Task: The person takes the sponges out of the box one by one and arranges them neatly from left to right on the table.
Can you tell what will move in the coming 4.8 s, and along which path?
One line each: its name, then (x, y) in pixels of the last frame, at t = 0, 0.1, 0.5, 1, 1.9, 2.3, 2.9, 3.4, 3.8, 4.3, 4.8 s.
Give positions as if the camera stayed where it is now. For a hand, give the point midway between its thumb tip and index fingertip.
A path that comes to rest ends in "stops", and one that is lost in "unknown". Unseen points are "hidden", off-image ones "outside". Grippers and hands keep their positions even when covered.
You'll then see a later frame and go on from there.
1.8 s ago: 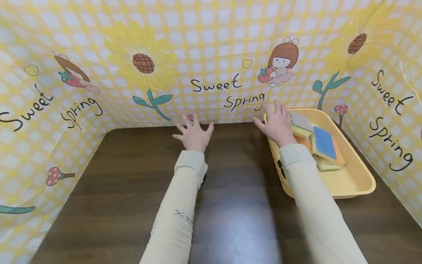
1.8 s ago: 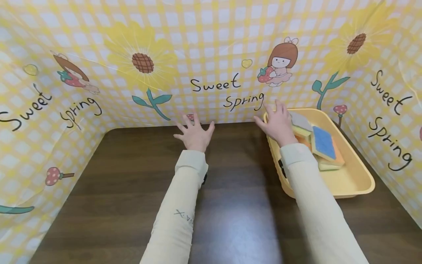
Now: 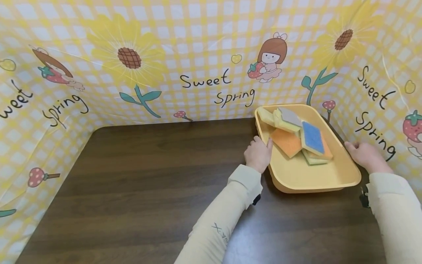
yellow plastic tray: (307, 150) (307, 150) (307, 150) (306, 148) (305, 148) (294, 150) (275, 151) (261, 153) (251, 155) (240, 158) (230, 161)
blue-topped sponge: (313, 138) (313, 138) (313, 138) (312, 138) (310, 138) (301, 139) (284, 141) (271, 142) (261, 144) (250, 147) (241, 150)
gray-topped sponge: (290, 119) (290, 119) (290, 118) (290, 119) (288, 119) (279, 120) (261, 121) (249, 123) (239, 124) (228, 126) (217, 129)
left hand: (256, 141) (257, 142) (259, 149) (258, 150) (255, 152) (245, 153) (227, 154) (214, 156) (203, 158) (192, 161) (183, 165)

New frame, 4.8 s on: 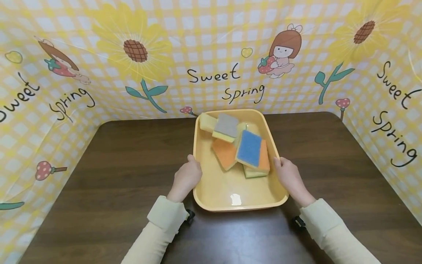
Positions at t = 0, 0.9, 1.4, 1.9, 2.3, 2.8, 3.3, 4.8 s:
yellow plastic tray: (237, 161) (229, 163) stops
blue-topped sponge: (249, 149) (241, 151) (241, 151) (241, 150) (241, 150) (238, 150) (235, 151) (271, 119)
gray-topped sponge: (226, 127) (198, 144) stops
left hand: (189, 162) (182, 167) stops
right hand: (269, 163) (261, 165) (259, 160) (243, 162) (239, 164) (237, 166) (237, 164) (273, 129)

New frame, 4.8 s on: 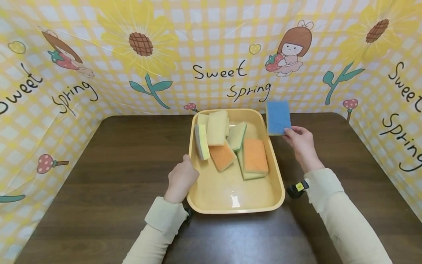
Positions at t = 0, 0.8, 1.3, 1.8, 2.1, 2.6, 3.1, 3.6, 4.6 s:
blue-topped sponge: (278, 118) (277, 128) (276, 130) (277, 130) (277, 130) (277, 130) (272, 130) stops
right hand: (279, 128) (276, 136) (276, 138) (276, 138) (276, 139) (277, 138) (282, 129) (253, 118) (202, 150)

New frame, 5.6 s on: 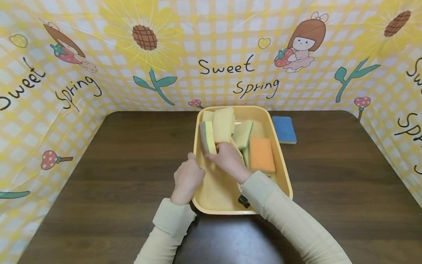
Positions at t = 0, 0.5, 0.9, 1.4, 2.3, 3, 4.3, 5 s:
gray-topped sponge: (208, 138) (209, 138) (211, 138) (212, 139) (257, 120) (294, 114) (308, 122) (307, 125)
right hand: (204, 157) (210, 153) (218, 151) (221, 148) (267, 125) (299, 123) (311, 131) (310, 135)

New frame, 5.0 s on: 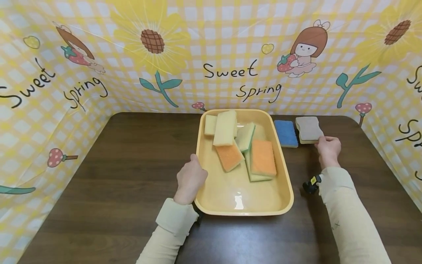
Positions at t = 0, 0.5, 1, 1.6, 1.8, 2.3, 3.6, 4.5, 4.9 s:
right hand: (312, 138) (309, 140) (308, 142) (309, 144) (308, 144) (319, 140) (274, 118) (234, 129) (225, 132)

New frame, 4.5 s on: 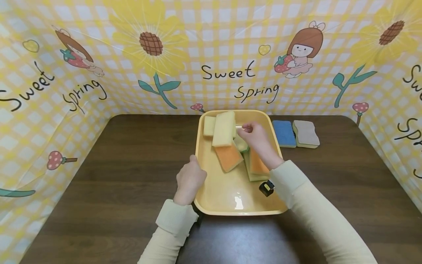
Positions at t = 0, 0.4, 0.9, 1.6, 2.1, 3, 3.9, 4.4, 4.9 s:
plain yellow sponge: (224, 129) (224, 129) (224, 128) (225, 128) (225, 125) (238, 115) (278, 110) (295, 113) (308, 119)
right hand: (233, 129) (224, 133) (223, 135) (223, 139) (225, 135) (240, 124) (280, 120) (297, 123) (310, 128)

